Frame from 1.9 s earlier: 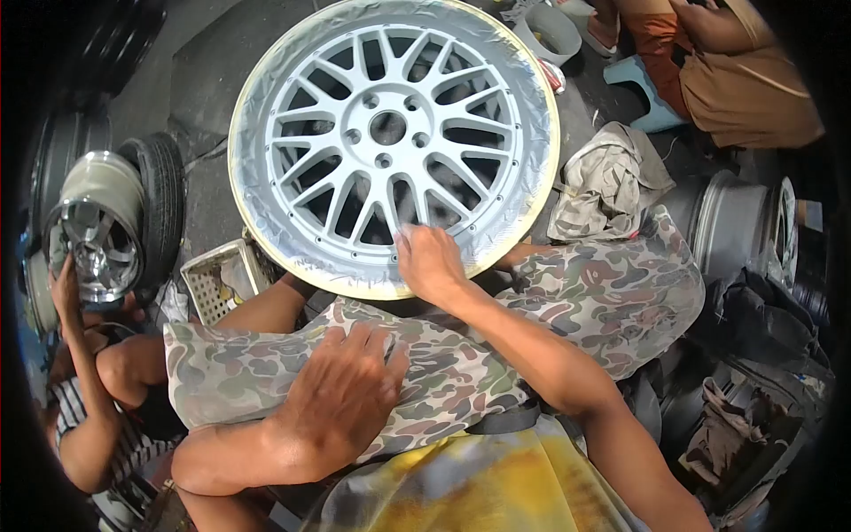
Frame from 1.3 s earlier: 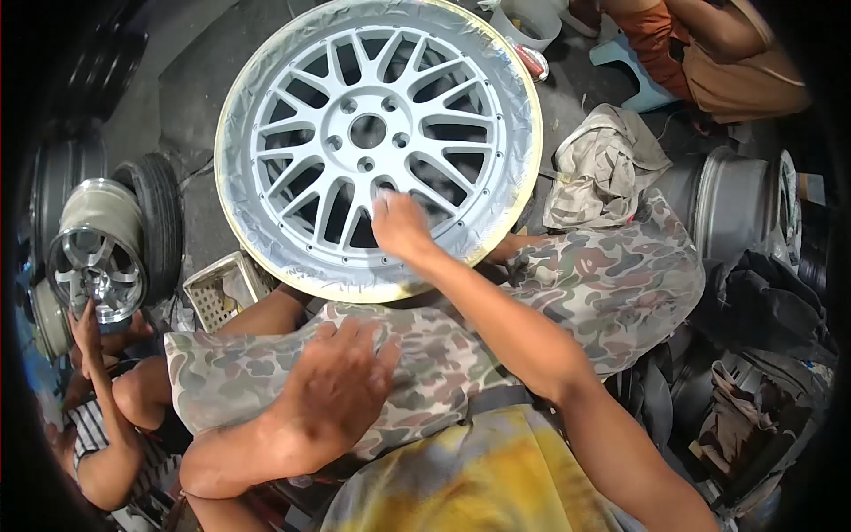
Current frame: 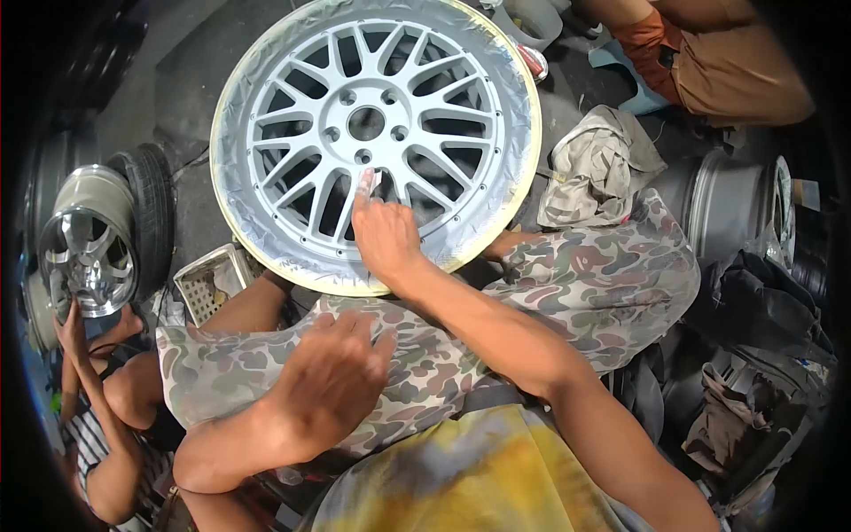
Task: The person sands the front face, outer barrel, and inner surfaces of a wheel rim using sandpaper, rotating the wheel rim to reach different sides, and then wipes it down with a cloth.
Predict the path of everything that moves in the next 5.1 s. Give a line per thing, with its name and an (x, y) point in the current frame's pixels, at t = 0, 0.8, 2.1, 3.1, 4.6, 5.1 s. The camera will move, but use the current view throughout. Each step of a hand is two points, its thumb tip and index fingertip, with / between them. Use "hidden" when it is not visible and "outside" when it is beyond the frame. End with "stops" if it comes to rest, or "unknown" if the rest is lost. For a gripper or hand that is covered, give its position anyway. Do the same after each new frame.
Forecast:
small piece of sandpaper: (371, 184) (373, 194) (382, 182) (381, 180) (392, 184) (408, 233)
left hand: (369, 368)/(373, 348) (362, 361)/(365, 342) (350, 391)/(344, 378) (351, 419)/(329, 409) (348, 423)/(332, 410) (362, 398)/(346, 387)
right hand: (367, 218)/(372, 172) (367, 179)/(362, 197) (383, 184)/(400, 172) (379, 175)/(384, 169) (394, 197)/(405, 190) (436, 226)/(396, 225)

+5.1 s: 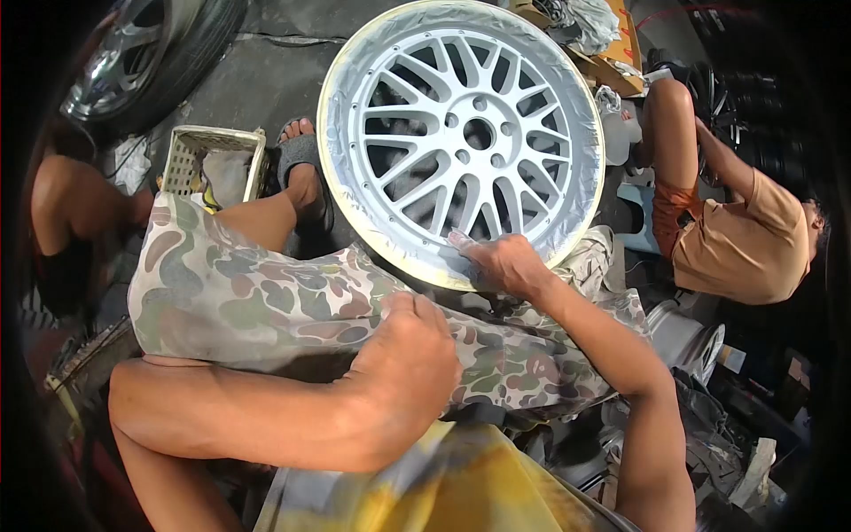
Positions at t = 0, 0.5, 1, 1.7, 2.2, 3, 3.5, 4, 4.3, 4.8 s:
small piece of sandpaper: (460, 241) (492, 236) (540, 186) (575, 209) (576, 160) (476, 38) (451, 39) (411, 53) (434, 36) (368, 153)
left hand: (423, 368)/(401, 352) (419, 314)/(391, 294) (426, 245)/(416, 225) (416, 251)/(416, 241) (415, 296)/(431, 248) (360, 312)/(364, 270) (340, 331)/(343, 283) (341, 330)/(344, 280) (346, 333)/(350, 283) (347, 323)/(354, 278)
right hand: (486, 249)/(456, 228) (494, 232)/(488, 244) (552, 180)/(529, 180) (571, 206)/(577, 212) (573, 158)/(576, 159) (479, 38)/(475, 30) (451, 37)/(446, 27) (423, 63)/(406, 51) (441, 43)/(430, 30) (392, 164)/(371, 163)

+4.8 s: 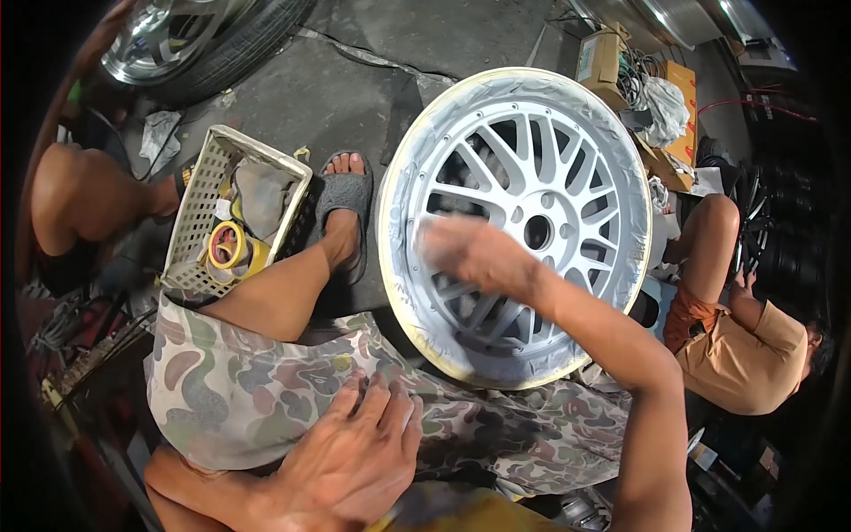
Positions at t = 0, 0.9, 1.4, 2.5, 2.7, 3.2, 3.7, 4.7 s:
small piece of sandpaper: (425, 234) (523, 113) (471, 127) (525, 349) (472, 299) (437, 298) (481, 127) (535, 110)
left hand: (394, 450)/(405, 406) (388, 451)/(397, 407) (375, 443)/(385, 402) (382, 485)/(402, 444) (390, 480)/(383, 456) (400, 490)/(389, 460) (398, 480)/(404, 443) (404, 473)/(413, 429)
right hand: (448, 254)/(427, 247) (525, 114)/(516, 102) (488, 136)/(471, 126) (517, 340)/(524, 332) (468, 303)/(482, 281) (451, 319)/(446, 311) (496, 131)/(483, 114) (546, 122)/(533, 105)

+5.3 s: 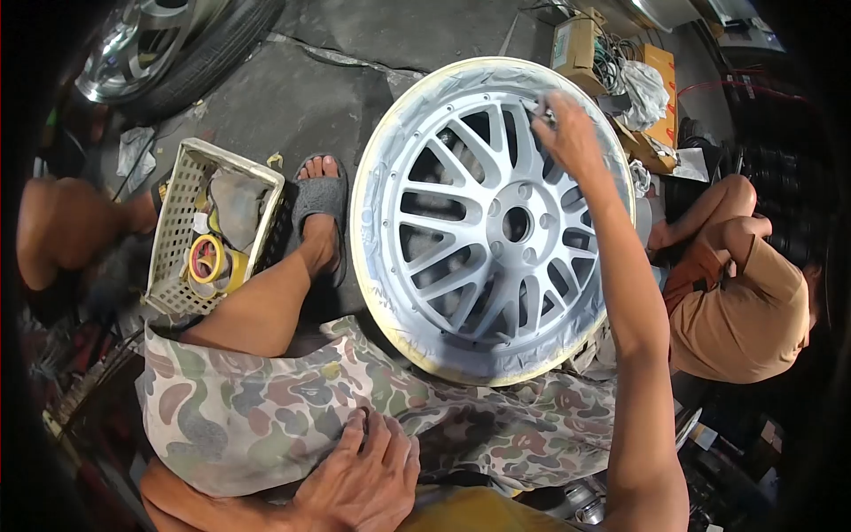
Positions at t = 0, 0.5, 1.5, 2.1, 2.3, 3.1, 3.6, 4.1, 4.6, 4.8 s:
small piece of sandpaper: (544, 113) (574, 124) (605, 194) (608, 232) (592, 277) (553, 325) (415, 306) (512, 268) (441, 324) (441, 326)
left hand: (380, 481)/(399, 438) (388, 483)/(404, 438) (387, 486)/(403, 441) (417, 500)/(439, 459) (407, 498)/(432, 457) (399, 496)/(394, 473) (396, 501)/(391, 475) (396, 503)/(398, 474) stops
right hand: (541, 119)/(547, 98) (569, 128)/(574, 116) (608, 192)/(607, 185) (605, 234)/(606, 227) (592, 278)/(593, 279) (558, 333)/(554, 332) (415, 316)/(410, 302) (506, 272)/(510, 261) (445, 328)/(454, 311) (447, 331)/(456, 316)

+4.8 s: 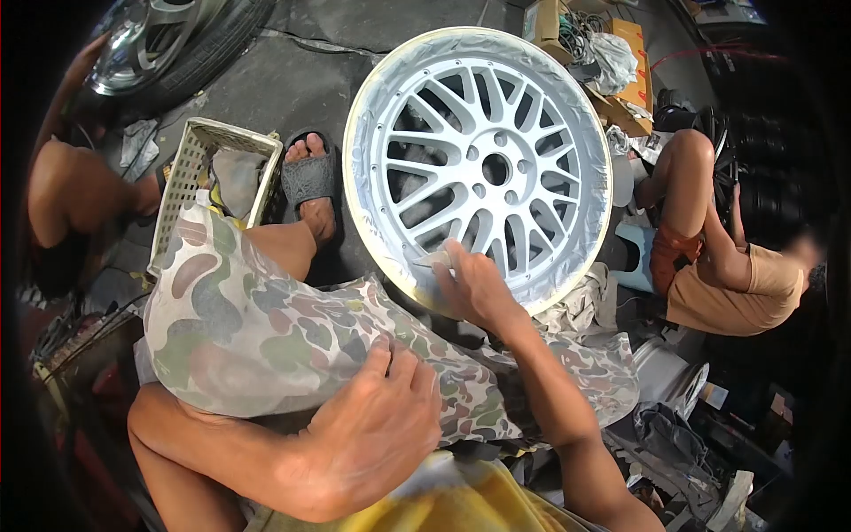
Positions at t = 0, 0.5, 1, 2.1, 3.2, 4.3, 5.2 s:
light grey primed wheel rim: (484, 172) (484, 172) (490, 175) (492, 136) (508, 43) (536, 58) (541, 92)
small piece of sandpaper: (435, 259) (527, 241) (546, 264) (660, 217) (698, 54) (583, 146) (675, 140)
left hand: (403, 426)/(406, 386) (385, 408)/(400, 366) (465, 291)/(438, 255) (499, 176)/(540, 174) outside/(420, 1) outside (616, 93)/(569, 85)
right hand: (441, 263)/(448, 250) (525, 248)/(526, 240) (536, 263)/(539, 269) (674, 215)/(656, 201) (702, 53)/(693, 47) (579, 158)/(585, 136) (666, 131)/(663, 130)

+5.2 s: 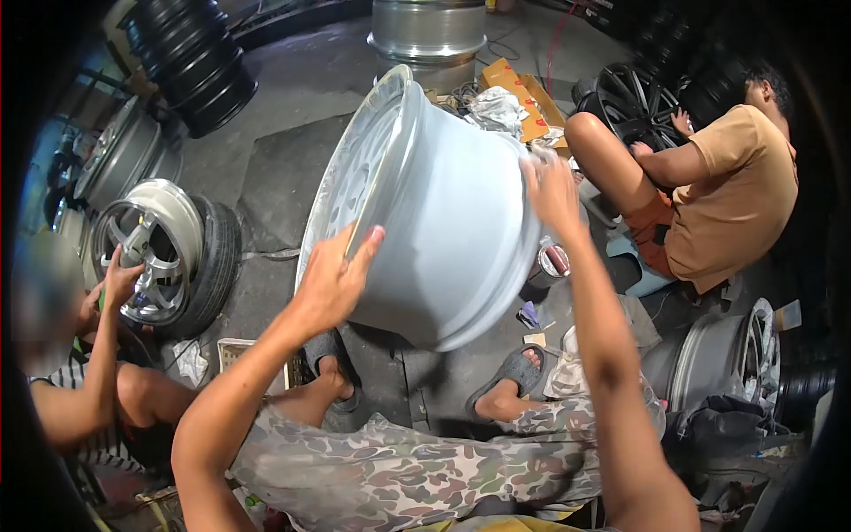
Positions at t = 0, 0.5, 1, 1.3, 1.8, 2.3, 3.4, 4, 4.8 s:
light grey primed wheel rim: (423, 215) (413, 205) (409, 208) (409, 210) (406, 202) (421, 184) (331, 228) (391, 339) (387, 267)
small piece of sandpaper: (540, 160) (528, 173) (504, 206) (485, 118) (503, 217) (493, 235) (439, 276) (509, 344) (396, 127)
left hand: (379, 230)/(368, 241) (334, 215)/(330, 241) (339, 220)/(330, 249) (338, 220)/(342, 237) (370, 170)/(364, 181) (403, 108)/(389, 116) (248, 219)/(271, 240) (268, 222)/(304, 234) (272, 180)/(272, 189)
right hand: (524, 162)/(527, 160) (517, 167)/(520, 157) (501, 224)/(501, 199) (477, 116)/(486, 126) (493, 230)/(491, 207) (479, 244)/(487, 221) (434, 271)/(436, 273) (502, 343)/(506, 363) (395, 146)/(406, 141)

